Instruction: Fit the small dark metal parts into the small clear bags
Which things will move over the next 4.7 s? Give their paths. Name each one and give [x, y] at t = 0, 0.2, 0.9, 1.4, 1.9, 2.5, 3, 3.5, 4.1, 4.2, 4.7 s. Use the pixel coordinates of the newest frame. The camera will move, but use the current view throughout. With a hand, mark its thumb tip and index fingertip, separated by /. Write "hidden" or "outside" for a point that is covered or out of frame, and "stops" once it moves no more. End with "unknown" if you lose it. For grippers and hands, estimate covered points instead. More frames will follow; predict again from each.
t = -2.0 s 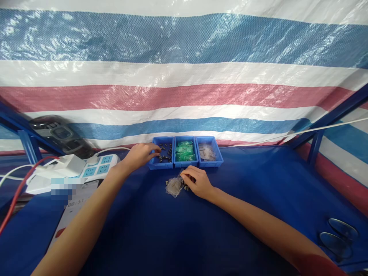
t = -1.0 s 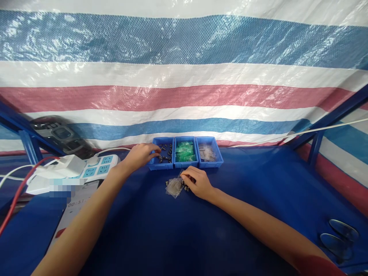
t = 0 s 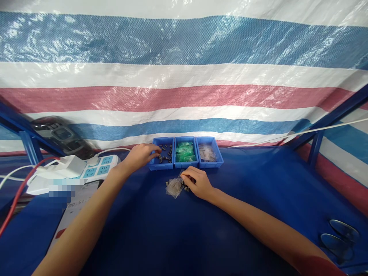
small dark metal part: hidden hidden hidden hidden hidden hidden [189, 169] [196, 173] [181, 172] stops
left hand: [159, 153]/[161, 153] [159, 153]/[161, 153] [159, 153]/[161, 152] [159, 153]/[161, 153] [159, 152]/[161, 152] [176, 165]/[171, 169] [179, 175]/[178, 179] [180, 175]/[179, 180] [178, 174]/[180, 170] [179, 175]/[181, 171] [180, 178]/[181, 175]
right hand: [184, 176]/[181, 179] [184, 176]/[181, 180] [184, 176]/[181, 180] [184, 176]/[181, 179] [184, 176]/[181, 180] [185, 175]/[183, 176] [190, 170]/[189, 173] [199, 180]/[200, 180] [184, 175]/[183, 173] [184, 175]/[184, 172] [184, 175]/[182, 175]

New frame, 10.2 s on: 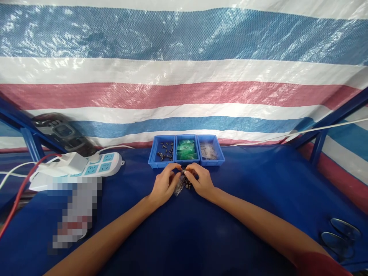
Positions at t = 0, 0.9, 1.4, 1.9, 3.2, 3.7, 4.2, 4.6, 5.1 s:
small dark metal part: [183, 170] [183, 170] [180, 172] [180, 174] [162, 146] hidden hidden hidden hidden
small clear bag: [182, 172] [182, 171] [179, 174] [179, 176] [162, 147] hidden hidden hidden hidden
left hand: [180, 174]/[181, 168] [178, 174]/[180, 169] [176, 175]/[179, 170] [175, 175]/[179, 171] [161, 147]/[162, 147] [161, 150]/[163, 150] stops

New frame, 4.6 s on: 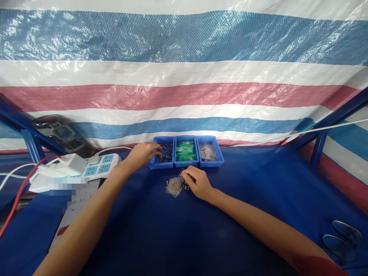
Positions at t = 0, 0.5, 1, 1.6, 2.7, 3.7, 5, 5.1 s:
left hand: [159, 152]/[162, 152] [160, 152]/[162, 152] [160, 152]/[162, 152] [160, 152]/[161, 152] [160, 152]/[161, 152] [175, 166]/[176, 166] [178, 173]/[180, 170] [178, 173]/[181, 169]

